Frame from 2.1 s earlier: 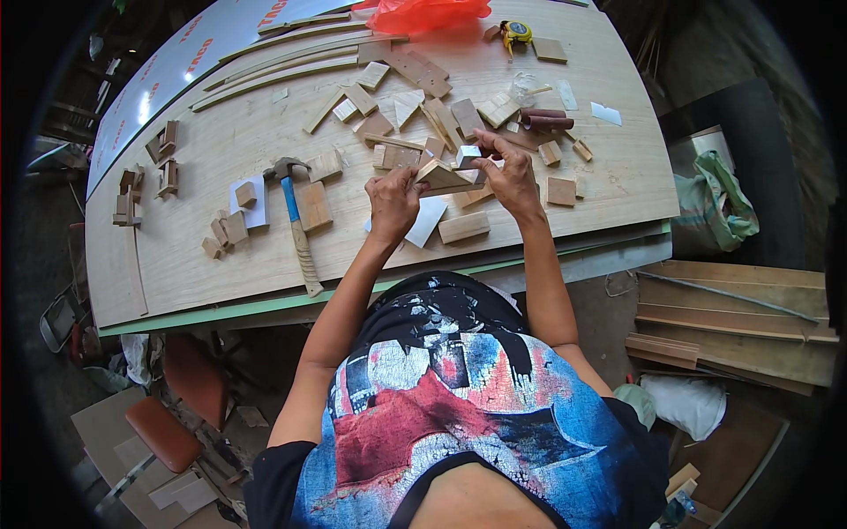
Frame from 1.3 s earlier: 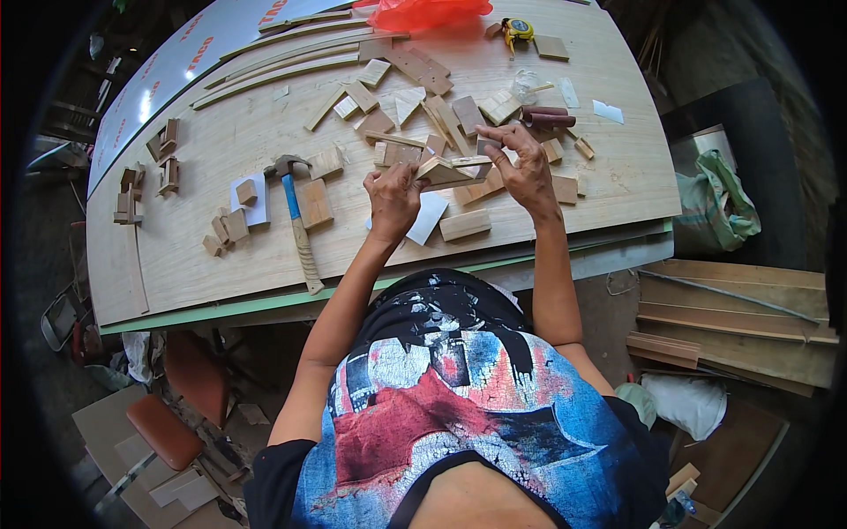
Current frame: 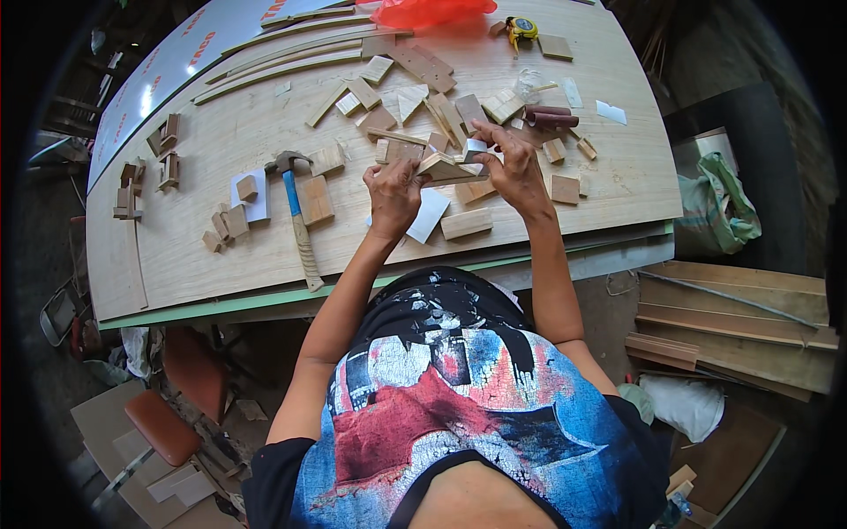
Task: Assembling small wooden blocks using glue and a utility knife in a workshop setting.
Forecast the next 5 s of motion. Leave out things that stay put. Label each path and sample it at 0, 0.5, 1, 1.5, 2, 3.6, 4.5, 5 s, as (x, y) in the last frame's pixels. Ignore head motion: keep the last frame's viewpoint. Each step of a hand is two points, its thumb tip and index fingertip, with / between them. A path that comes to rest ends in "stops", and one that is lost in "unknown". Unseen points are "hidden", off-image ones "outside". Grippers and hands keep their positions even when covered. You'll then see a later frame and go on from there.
triangular wooden roof assembly with white-topped block: (447, 168) (447, 169) (449, 170) (453, 169) (454, 170) (464, 61) (477, 55) (472, 47)
left hand: (424, 176)/(420, 167) (425, 177)/(419, 168) (428, 177)/(421, 168) (424, 175)/(420, 165) (426, 175)/(421, 164) (435, 73)/(434, 68) (448, 63)/(450, 55) (447, 74)/(444, 59)
right hand: (483, 157)/(476, 121) (480, 156)/(470, 125) (481, 160)/(472, 123) (483, 146)/(488, 106) (473, 164)/(478, 115) (488, 131)/(503, 107) (486, 124)/(497, 103) (483, 139)/(493, 118)

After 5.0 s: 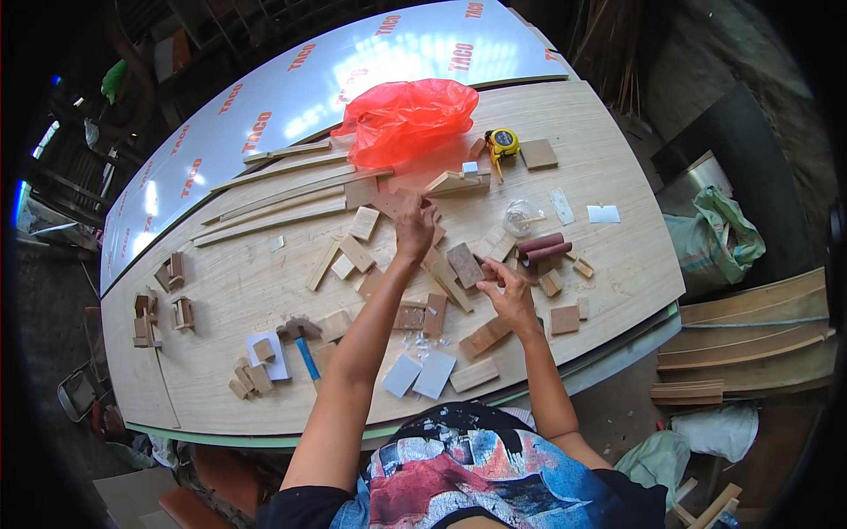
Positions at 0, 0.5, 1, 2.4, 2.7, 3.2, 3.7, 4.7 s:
small flat wooden piece: hidden hidden (517, 301) (518, 270) (512, 264) (496, 233) hidden hidden
clear plastic glue cup: (520, 216) (520, 216) (520, 216) (520, 216) (520, 216) (520, 216) (519, 216) (536, 255)
thin wooden glue stick: (532, 218) (532, 218) (532, 218) (532, 218) (532, 218) (538, 215) (538, 217) (546, 282)
left hand: (434, 211)/(429, 195) (468, 313)/(458, 292) (481, 334)/(461, 299) (527, 282)/(507, 260) (515, 270)/(505, 254) (505, 235)/(497, 233) (512, 237)/(494, 213) (492, 245)/(514, 229)
right hand: (479, 285)/(486, 259) (489, 318)/(499, 297) (518, 311)/(523, 296) (525, 283)/(524, 273) (526, 274)/(527, 262) (528, 222)/(535, 209) (531, 217)/(534, 213) (541, 282)/(547, 279)

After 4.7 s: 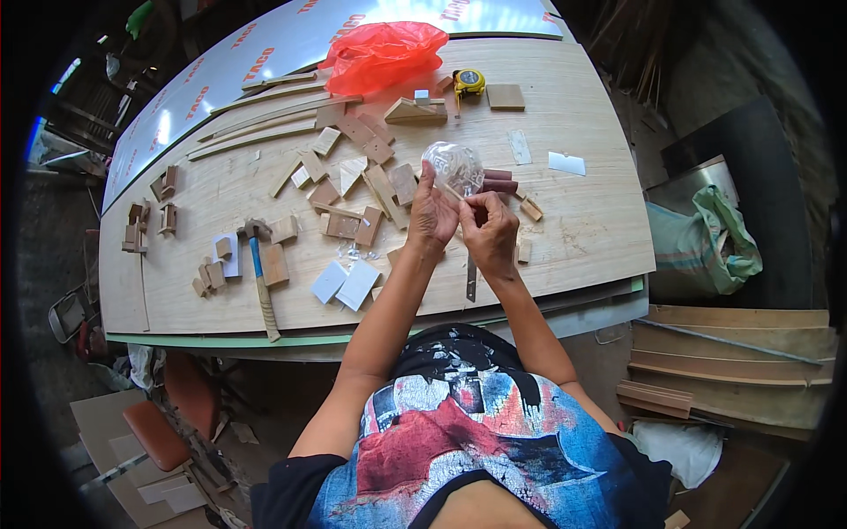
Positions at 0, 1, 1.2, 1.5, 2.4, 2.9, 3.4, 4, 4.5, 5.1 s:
clear plastic glue cup: (453, 169) (435, 193) (433, 194) (433, 195) (436, 199) (447, 205) (452, 209) (451, 216) (446, 222) (446, 222)
thin wooden glue stick: (453, 192) (455, 217) (451, 222) (451, 225) (456, 222) (464, 208) (463, 207) (458, 213) (459, 222) (453, 221)
left hand: (420, 161)/(451, 154) (414, 172)/(437, 164) (410, 176)/(432, 167) (407, 178)/(432, 169) (408, 182)/(437, 174) (420, 186)/(445, 176) (425, 186)/(448, 179) (430, 193)/(452, 191) stops
right hand: (466, 205)/(472, 203) (483, 225)/(471, 210) (479, 227)/(468, 216) (478, 229)/(469, 220) (472, 220)/(473, 219) (465, 205)/(475, 206) (463, 203)/(473, 211) (456, 207)/(463, 209) (463, 214)/(470, 215) (455, 214)/(461, 218)

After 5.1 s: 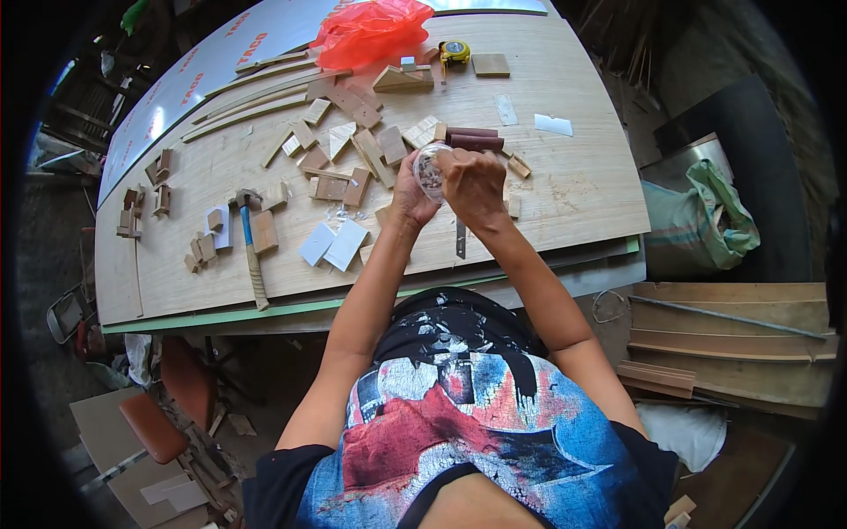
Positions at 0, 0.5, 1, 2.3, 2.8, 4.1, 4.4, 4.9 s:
thin wooden glue stick: (435, 163) (435, 171) (447, 161) (444, 170) (436, 180) (448, 176) (453, 170) (444, 188)
left hand: (415, 150)/(439, 144) (417, 152)/(442, 148) (414, 149)/(441, 142) (421, 153)/(446, 146) (422, 155)/(450, 149) (421, 154)/(451, 155) stops
right hand: (440, 164)/(446, 168) (446, 175)/(448, 177) (451, 162)/(456, 167) (456, 172)/(457, 177) (452, 182)/(453, 189) (464, 180)/(462, 183) (463, 176)/(465, 178) (456, 192)/(456, 196)

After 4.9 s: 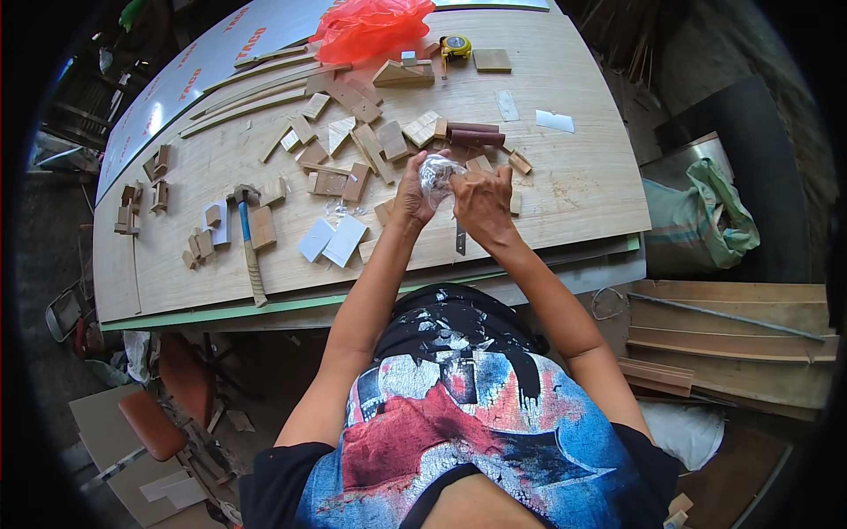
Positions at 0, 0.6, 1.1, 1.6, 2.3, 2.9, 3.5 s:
left hand: (421, 151)/(447, 152) (413, 152)/(442, 149) (411, 153)/(440, 149) (406, 145)/(438, 144) (407, 150)/(435, 150) (403, 145)/(433, 141) (399, 145)/(430, 140)

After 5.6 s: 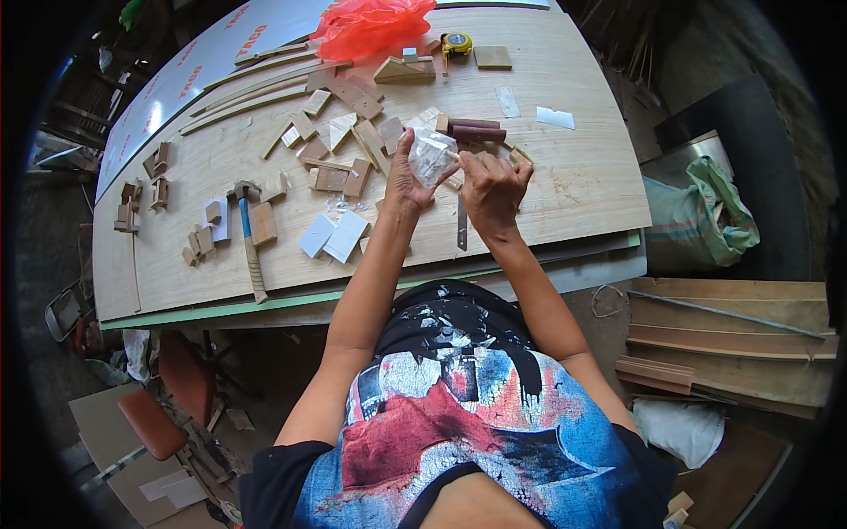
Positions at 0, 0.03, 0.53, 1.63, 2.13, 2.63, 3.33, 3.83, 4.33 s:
clear plastic glue cup: (431, 157) (431, 156) (428, 158) (433, 163) (434, 166) (435, 166) (437, 174) stops
thin wooden glue stick: (453, 155) (452, 155) (440, 175) (447, 176) (443, 183) (456, 165) (445, 188) (455, 170) (452, 185)
left hand: (407, 129)/(427, 129) (407, 129)/(427, 129) (408, 133)/(426, 132) (414, 141)/(428, 140) (417, 142)/(428, 141) (417, 142)/(429, 142) (421, 149)/(437, 151) (418, 145)/(431, 144) (424, 148)/(436, 149)
right hand: (468, 165)/(466, 157) (469, 166)/(466, 158) (455, 177)/(455, 178) (462, 184)/(458, 180) (454, 190)/(454, 188) (467, 174)/(465, 172) (454, 191)/(455, 191) (464, 176)/(466, 180) (457, 186)/(463, 193)

